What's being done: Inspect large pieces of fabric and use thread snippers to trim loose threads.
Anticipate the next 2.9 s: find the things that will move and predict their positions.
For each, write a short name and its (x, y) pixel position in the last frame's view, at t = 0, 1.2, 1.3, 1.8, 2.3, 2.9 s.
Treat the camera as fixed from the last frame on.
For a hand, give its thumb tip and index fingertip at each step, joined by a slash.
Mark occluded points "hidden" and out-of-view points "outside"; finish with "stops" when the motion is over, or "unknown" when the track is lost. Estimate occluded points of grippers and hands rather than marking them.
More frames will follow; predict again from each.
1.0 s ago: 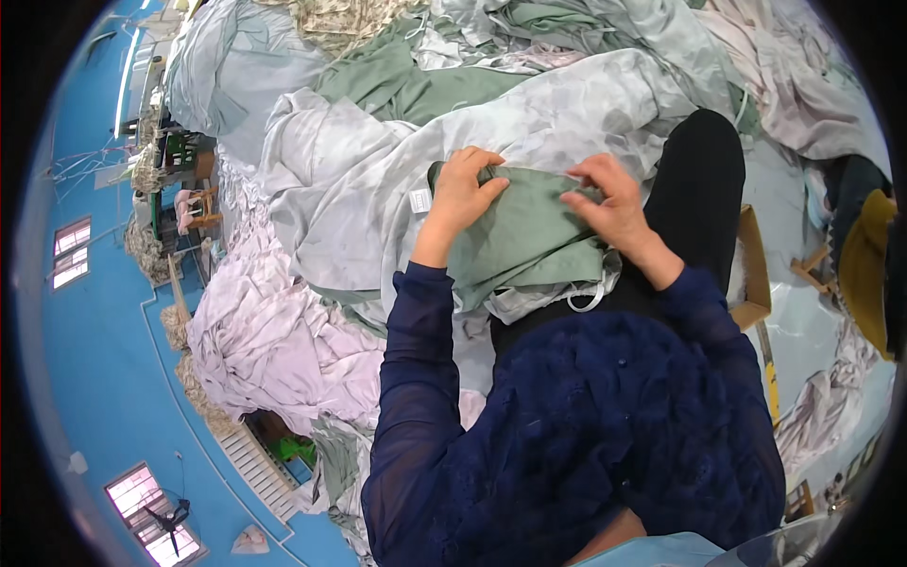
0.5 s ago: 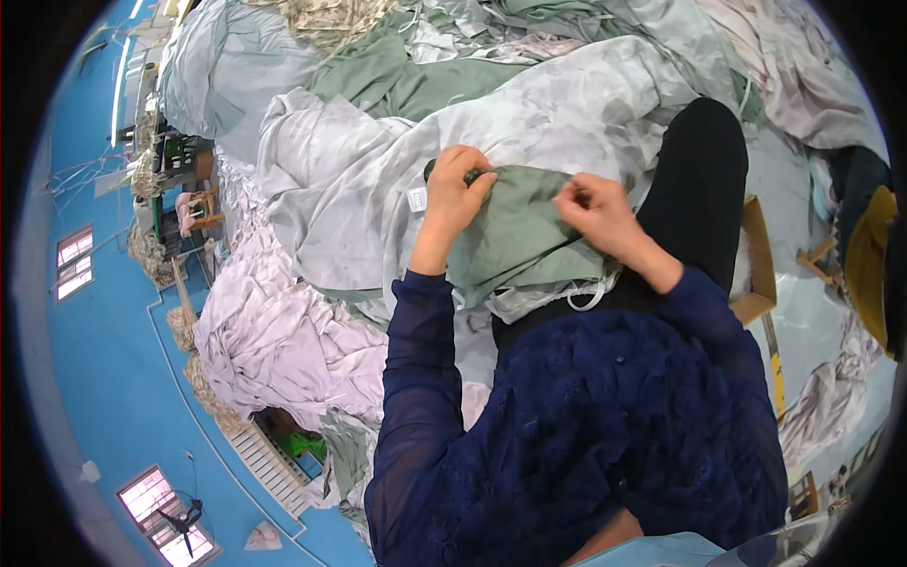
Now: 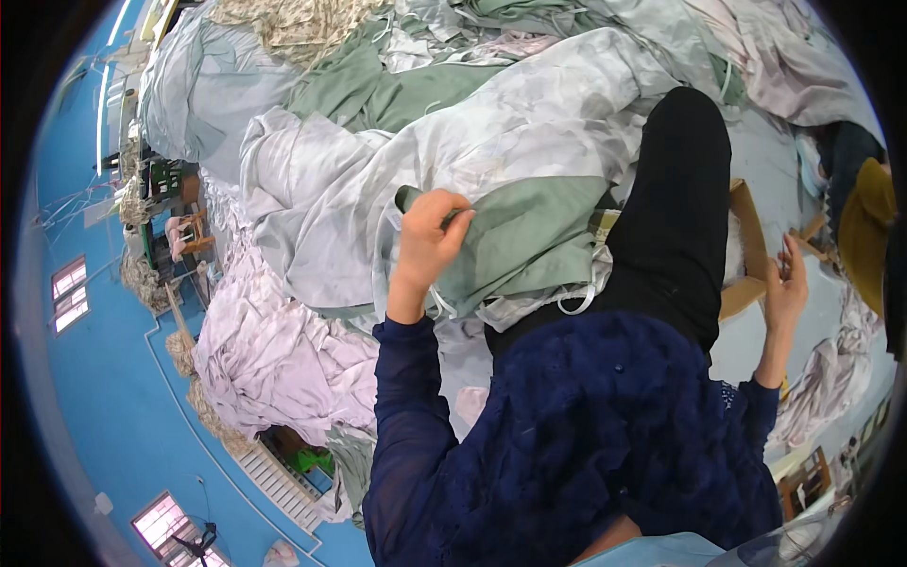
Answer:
green and pale gray fabric sheet: (524, 238) (525, 261) (530, 259) (506, 268) (533, 253) (509, 247)
small dark thread snippers: (782, 265) hidden hidden (809, 318) hidden hidden
left hand: (468, 213)/(465, 209) (491, 267)/(493, 261) (486, 267)/(488, 262) (459, 279)/(457, 269) (504, 247)/(506, 238) (378, 301)/(377, 296)
right hand: (769, 251)/(775, 238) (721, 128)/(726, 133) (814, 170)/(819, 167) (803, 315)/(797, 323) (785, 242)/(796, 224) (583, 161)/(563, 135)

